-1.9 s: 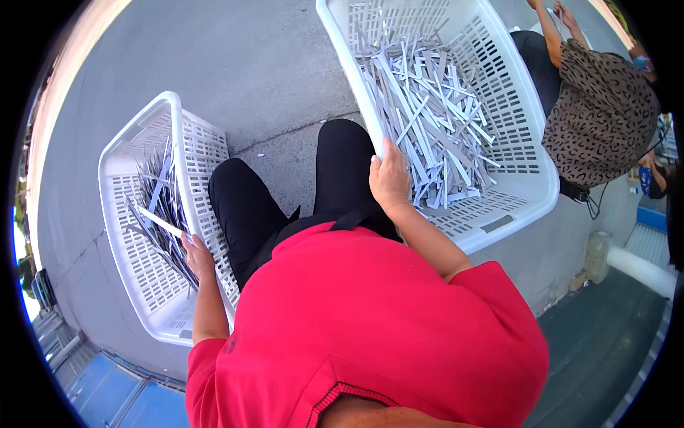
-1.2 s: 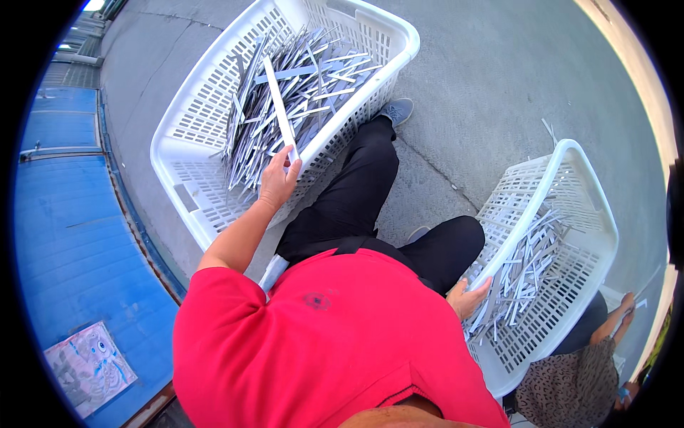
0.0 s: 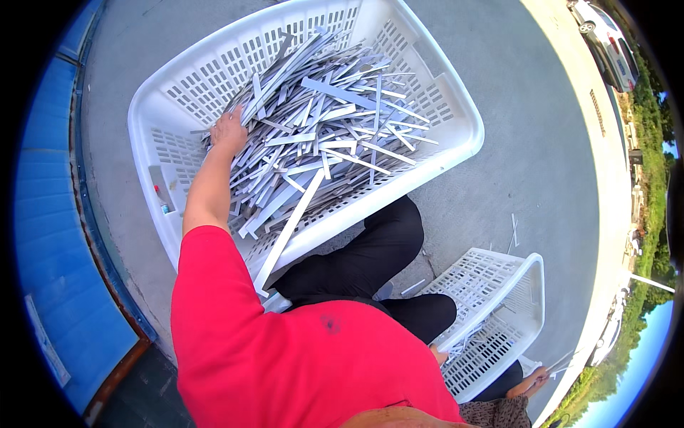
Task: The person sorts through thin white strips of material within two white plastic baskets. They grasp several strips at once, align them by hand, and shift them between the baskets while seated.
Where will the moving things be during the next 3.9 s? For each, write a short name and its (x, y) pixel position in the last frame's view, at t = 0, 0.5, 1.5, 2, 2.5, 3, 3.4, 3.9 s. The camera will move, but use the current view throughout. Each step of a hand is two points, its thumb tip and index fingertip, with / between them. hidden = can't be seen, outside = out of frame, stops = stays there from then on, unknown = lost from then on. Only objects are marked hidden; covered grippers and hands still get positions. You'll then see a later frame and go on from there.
bunch of wide white strips: (267, 91) (279, 79) (282, 93) (290, 104) (313, 32) (462, 146) (503, 353) (472, 369)
left hand: (239, 133)/(236, 110) (251, 119)/(245, 92) (247, 135)/(248, 125) (245, 143)/(243, 135) (243, 94)/(238, 66) (377, 148)/(402, 116) (506, 319)/(522, 326) (476, 350)/(487, 359)
right hand: (437, 345)/(449, 346) (511, 348)/(519, 350) (441, 346)/(445, 348) (433, 344)/(440, 346) (428, 340)/(438, 338) (438, 312)/(456, 305) (435, 340)/(446, 338) (426, 344)/(438, 341)

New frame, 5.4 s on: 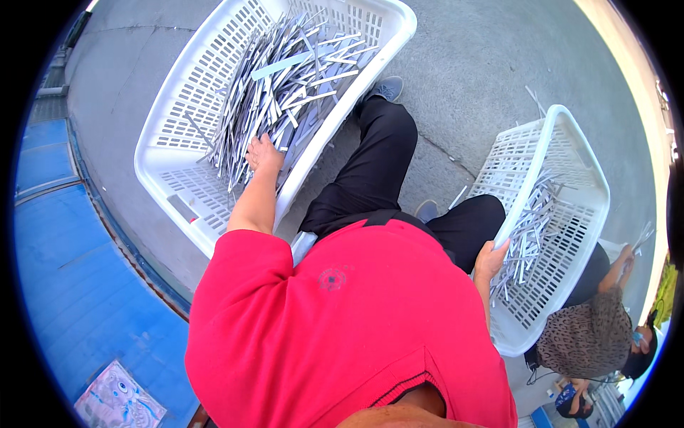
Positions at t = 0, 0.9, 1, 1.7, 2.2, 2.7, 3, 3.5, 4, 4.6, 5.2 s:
bunch of thin white and grey strips: hidden hidden hidden hidden hidden hidden hidden hidden (289, 94) (285, 104) (221, 102)
left hand: (278, 153)/(264, 136) (274, 149)/(257, 122) (272, 142)/(255, 117) (280, 123)/(262, 104) (279, 123)/(264, 100) (259, 126)/(257, 106) (265, 126)/(259, 107) (279, 121)/(289, 94) (317, 104)/(320, 75) (307, 107)/(309, 98) (211, 88)/(209, 86)

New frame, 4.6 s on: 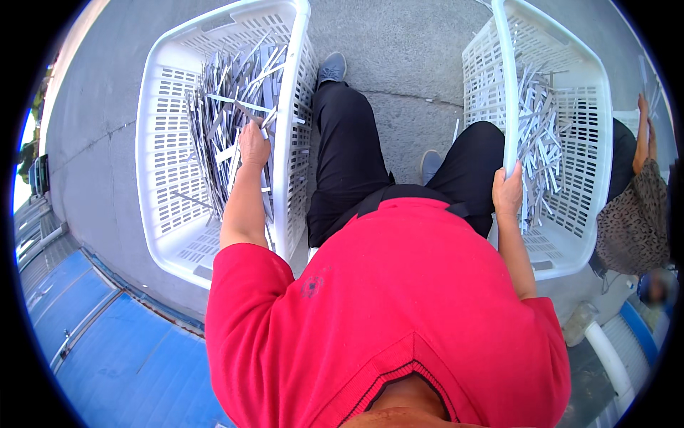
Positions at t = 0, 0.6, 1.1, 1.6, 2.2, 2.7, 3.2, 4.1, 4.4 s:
bunch of thin white and grey strips: (242, 141) (181, 180) (127, 236) (174, 154) (278, 154) (296, 143) (308, 146) (346, 89) (510, 44)
left hand: (263, 132)/(259, 123) (165, 176)/(164, 174) (92, 253)/(93, 246) (160, 135)/(165, 127) (290, 146)/(277, 137) (269, 188)/(247, 183) (279, 174)/(275, 156) (314, 202)/(305, 193) (296, 187)/(289, 177)
right hand: (503, 169)/(518, 160) (504, 167)/(516, 159) (504, 165)/(517, 157) (481, 143)/(500, 119) (267, 184)/(254, 163) (278, 146)/(278, 143) (282, 176)/(274, 158) (348, 60)/(349, 57) (583, 101)/(573, 85)

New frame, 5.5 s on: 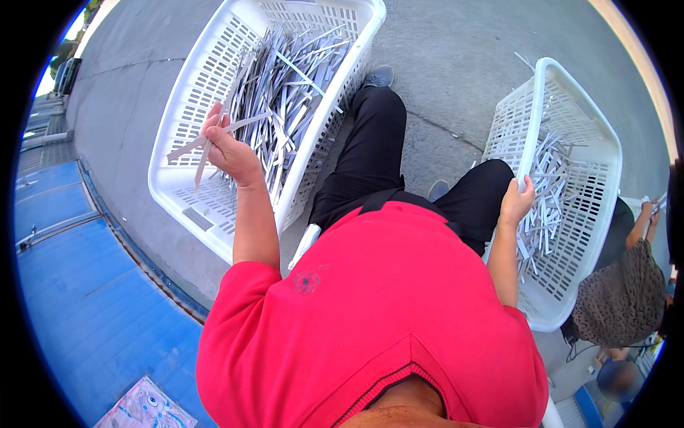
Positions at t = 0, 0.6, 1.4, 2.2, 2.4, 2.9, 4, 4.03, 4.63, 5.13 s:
small bunch of short white strips: (212, 137) (463, 176) hidden hidden hidden hidden hidden hidden hidden hidden
bunch of long grey and white strips: hidden hidden hidden (264, 149) (255, 163) (266, 182) (267, 158) (267, 157) (266, 150) (239, 161)
left hand: (212, 126)/(223, 112) (457, 181)/(475, 168) (299, 135)/(272, 128) (269, 156)/(265, 156) (260, 174)/(259, 170) (280, 163)/(260, 162) (277, 175)/(266, 166) (276, 174)/(265, 166) (271, 178)/(258, 167) (214, 199)/(217, 179)
right hand: (515, 178)/(525, 176) (494, 149)/(494, 134) (509, 189)/(525, 194) (510, 190)/(524, 193) stops

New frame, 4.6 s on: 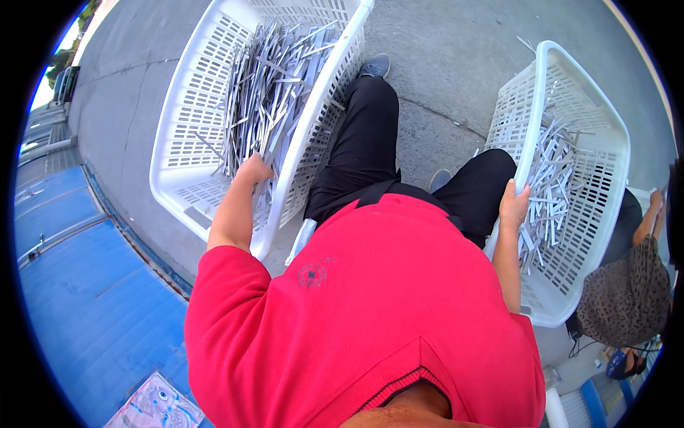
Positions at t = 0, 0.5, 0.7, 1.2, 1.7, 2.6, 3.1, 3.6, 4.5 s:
bunch of long grey and white strips: (265, 144) (236, 158) (203, 170) (127, 158) outside (539, 193) hidden hidden hidden
left hand: (269, 173)/(257, 162) (213, 197)/(216, 177) (182, 209)/(181, 181) (143, 187)/(139, 175) unknown

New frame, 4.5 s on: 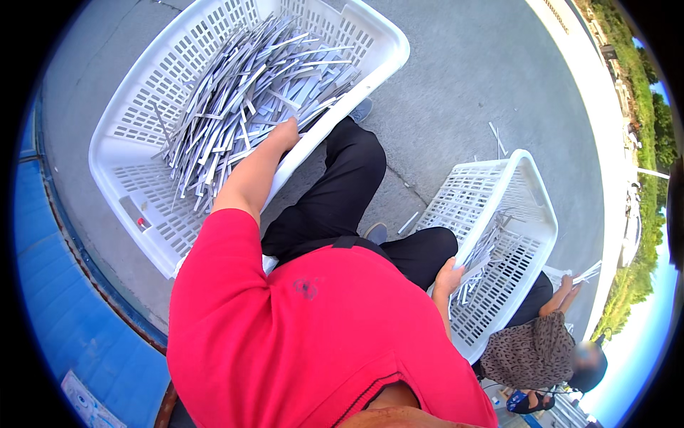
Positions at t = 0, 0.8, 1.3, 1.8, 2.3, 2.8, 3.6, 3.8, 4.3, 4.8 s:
thick bunch of white and grey strips: (305, 116) (282, 113) (294, 124) (288, 116) (217, 72) (104, 51) (537, 190) (512, 249) (473, 268) hidden
left hand: (300, 137)/(291, 125) (270, 140)/(270, 120) (287, 153)/(286, 146) (281, 142)/(281, 132) (218, 95)/(228, 79) unknown

